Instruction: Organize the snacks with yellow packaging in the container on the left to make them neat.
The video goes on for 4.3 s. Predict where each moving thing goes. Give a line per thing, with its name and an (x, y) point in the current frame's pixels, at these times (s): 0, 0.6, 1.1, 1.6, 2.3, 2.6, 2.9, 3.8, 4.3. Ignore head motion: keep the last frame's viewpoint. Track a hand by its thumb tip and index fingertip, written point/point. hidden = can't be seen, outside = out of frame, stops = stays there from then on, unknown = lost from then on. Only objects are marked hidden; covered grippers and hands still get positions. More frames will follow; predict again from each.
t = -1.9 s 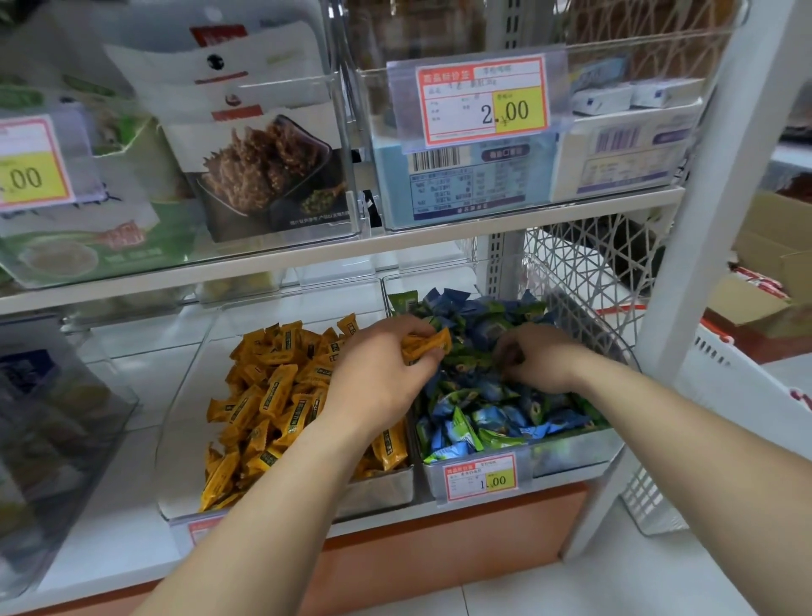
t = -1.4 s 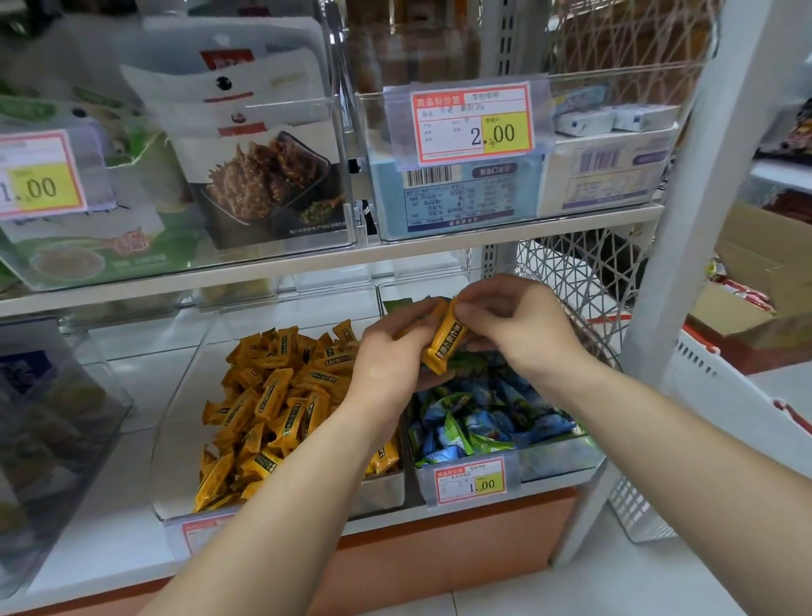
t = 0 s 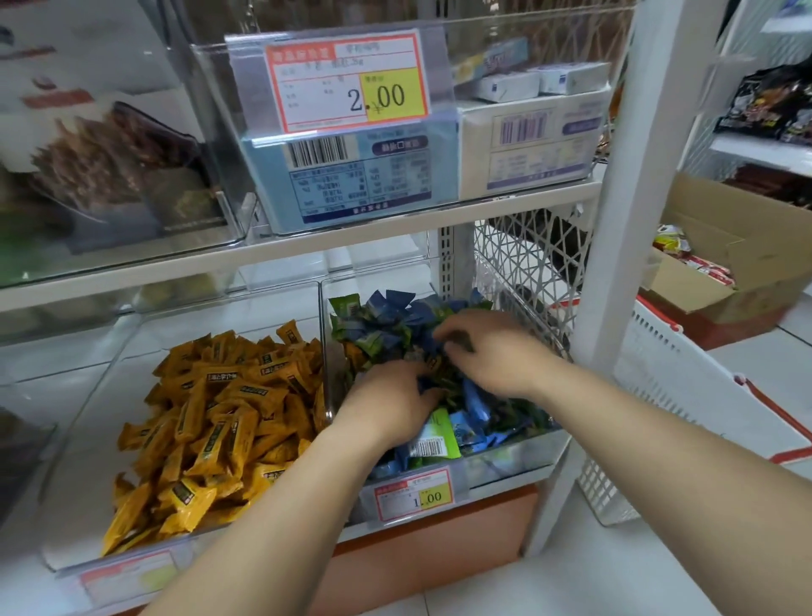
left hand: (442, 384)/(441, 371) (432, 386)/(432, 366) (435, 354)/(417, 333) (255, 348)/(235, 317) (350, 388)/(329, 347) (337, 339)/(339, 321) (275, 348)/(261, 325) (343, 414)/(329, 371) (344, 415)/(332, 371)
right hand: (443, 342)/(431, 336) (436, 366)/(417, 361) (436, 344)/(440, 331) (367, 337)/(357, 327) (365, 336)/(359, 321) (355, 341)/(347, 325) (350, 410)/(342, 403) (367, 414)/(360, 377) (364, 378)/(364, 366)

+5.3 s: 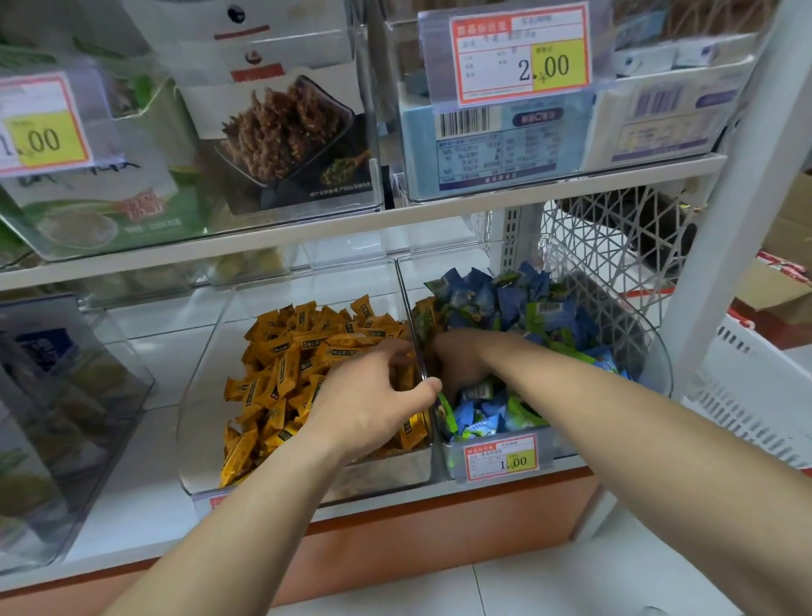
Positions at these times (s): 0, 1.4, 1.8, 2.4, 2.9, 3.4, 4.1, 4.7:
small bunch of yellow snack packets: hidden (452, 300) (351, 306) hidden hidden hidden hidden hidden
left hand: (440, 379)/(416, 343) (468, 314)/(451, 265) (378, 316)/(349, 271) (429, 359)/(404, 319) (434, 364)/(419, 340) (411, 311)/(404, 293) (441, 375)/(423, 334) (441, 377)/(421, 333)
right hand: (442, 404)/(435, 386) (490, 276)/(484, 314) (440, 319)/(439, 295) (448, 305)/(439, 303) (435, 356)/(440, 347) (417, 289)/(415, 285) (478, 359)/(483, 348) (442, 406)/(434, 396)

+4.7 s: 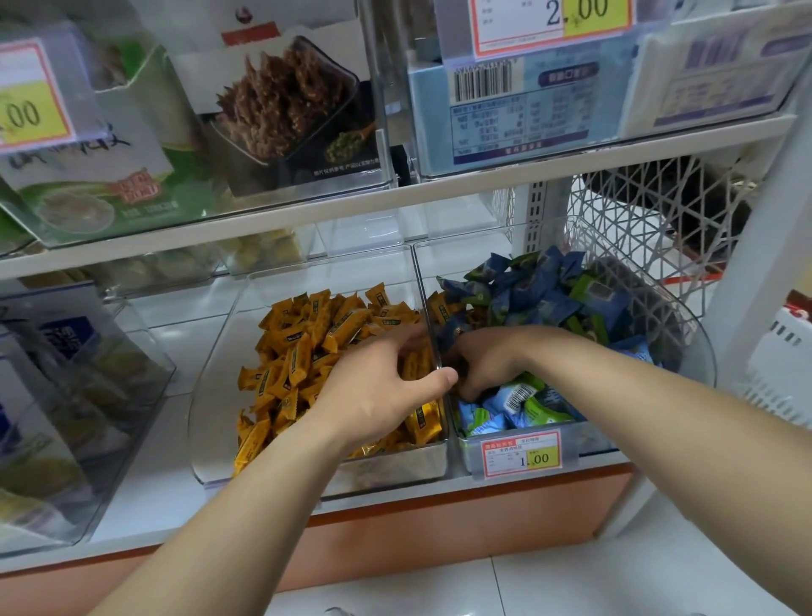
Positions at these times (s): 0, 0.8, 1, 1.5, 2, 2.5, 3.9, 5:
yellow snack packet: hidden hidden (456, 347) (460, 305) hidden hidden hidden hidden
handful of yellow snack packets: hidden hidden hidden hidden hidden (440, 301) (511, 295) hidden
left hand: (456, 369)/(437, 322) (459, 369)/(434, 327) (463, 370)/(431, 323) (493, 317)/(474, 262) (413, 319)/(391, 284) (457, 357)/(436, 325) (513, 313)/(494, 268) (415, 319)/(400, 290)
right hand: (459, 398)/(450, 388) (449, 384)/(451, 386) (461, 336)/(455, 332) (472, 280)/(463, 283) (467, 292)/(461, 292) (431, 332)/(425, 281) (507, 282)/(492, 283) (485, 283)/(482, 273)

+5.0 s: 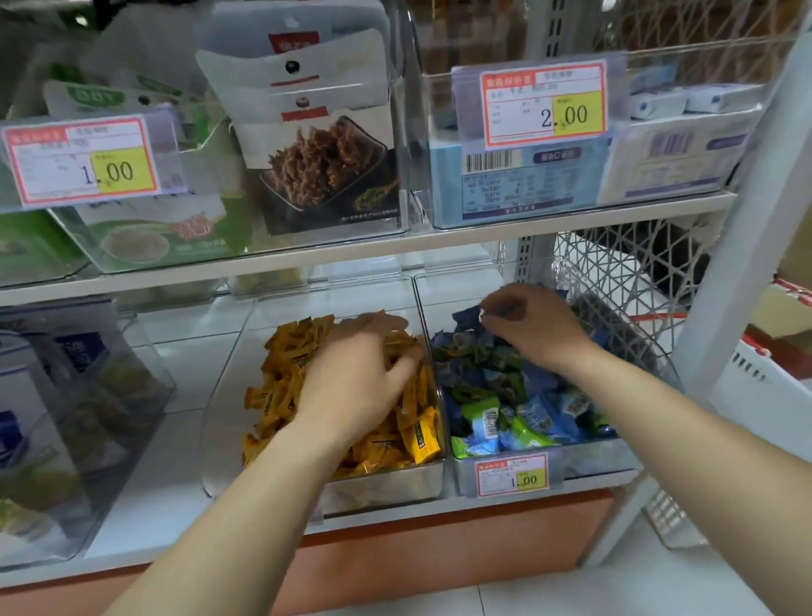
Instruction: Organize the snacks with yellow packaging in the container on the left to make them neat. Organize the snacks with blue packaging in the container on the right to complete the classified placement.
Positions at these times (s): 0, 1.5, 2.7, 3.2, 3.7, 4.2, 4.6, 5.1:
left hand: (419, 347)/(404, 319) (457, 373)/(434, 329) (459, 376)/(434, 328) (382, 328)/(368, 302) (459, 387)/(433, 335) (458, 387)/(436, 336) (457, 387)/(434, 334) (460, 387)/(439, 341)
right hand: (481, 315)/(478, 306) (466, 325)/(472, 332) (462, 317)/(465, 310) (440, 313)/(427, 310) (461, 351)/(479, 341) (465, 357)/(440, 346) (463, 359)/(451, 348) (450, 329)/(448, 323)

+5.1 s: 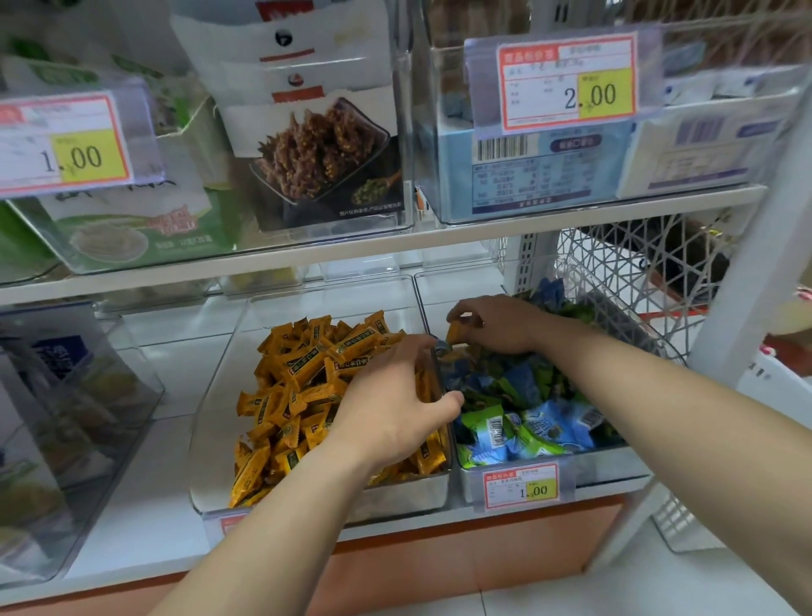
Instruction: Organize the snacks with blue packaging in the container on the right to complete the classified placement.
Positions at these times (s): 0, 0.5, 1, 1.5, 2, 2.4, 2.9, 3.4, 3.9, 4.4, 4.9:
pair of yellow snack packets: (457, 333) (446, 347) (488, 303) (528, 333) (451, 327) hidden hidden hidden hidden hidden hidden
yellow snack packet: hidden hidden hidden hidden hidden hidden hidden hidden hidden (526, 343) (503, 355)
heap of blue and green snack packets: (527, 384) (527, 384) (527, 384) (527, 384) (527, 384) (527, 384) (529, 368) (525, 364) (522, 371) (536, 385) (536, 385)
left hand: (467, 393)/(444, 345) (464, 393)/(436, 336) (472, 362)/(439, 312) (501, 336)/(505, 316) (474, 333)/(455, 298) (393, 338)/(372, 300) (509, 324)/(480, 331) (533, 332)/(509, 326) (537, 336)/(528, 308) (548, 367)/(542, 332) (527, 374)/(518, 348)
right hand: (452, 331)/(450, 324) (443, 353)/(453, 361) (479, 290)/(482, 300) (526, 326)/(531, 333) (536, 345)/(529, 342) (558, 375)/(572, 319) (529, 385)/(538, 339) (529, 387)/(536, 343) (536, 391)/(540, 342) (558, 388)/(537, 337) (569, 383)/(552, 358)

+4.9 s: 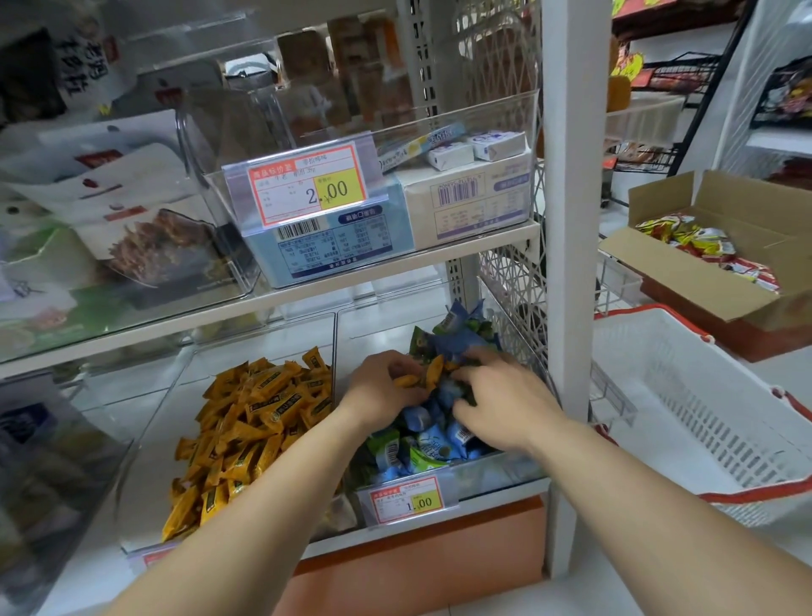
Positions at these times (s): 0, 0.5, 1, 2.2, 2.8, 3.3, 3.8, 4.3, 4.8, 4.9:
yellow snack packet: (406, 380) (394, 373) (375, 341) hidden hidden hidden hidden hidden hidden hidden
small bunch of yellow snack packets: (435, 371) (425, 383) (419, 345) hidden hidden hidden hidden hidden hidden hidden
yellow snack packet: hidden hidden hidden (432, 369) (407, 340) hidden hidden hidden hidden hidden
heap of blue and green snack packets: (434, 409) (434, 409) (434, 409) (434, 409) (434, 409) (434, 409) (434, 409) (447, 395) (452, 386) (451, 383)
left hand: (428, 394)/(421, 371) (405, 387)/(416, 367) (386, 350)/(386, 332) (358, 342)/(353, 320) (422, 348)/(417, 341) (301, 391)/(306, 362) (314, 406)/(291, 377) (456, 365)/(418, 364) (441, 328)/(411, 347) (451, 326)/(416, 336)
right hand: (456, 400)/(450, 377) (428, 402)/(417, 365) (433, 341)/(428, 325) (433, 412)/(443, 364) (441, 421)/(443, 373) (426, 412)/(435, 360) (429, 423)/(430, 372) (460, 400)/(498, 379) (450, 336)/(442, 357) (460, 341)/(444, 351)

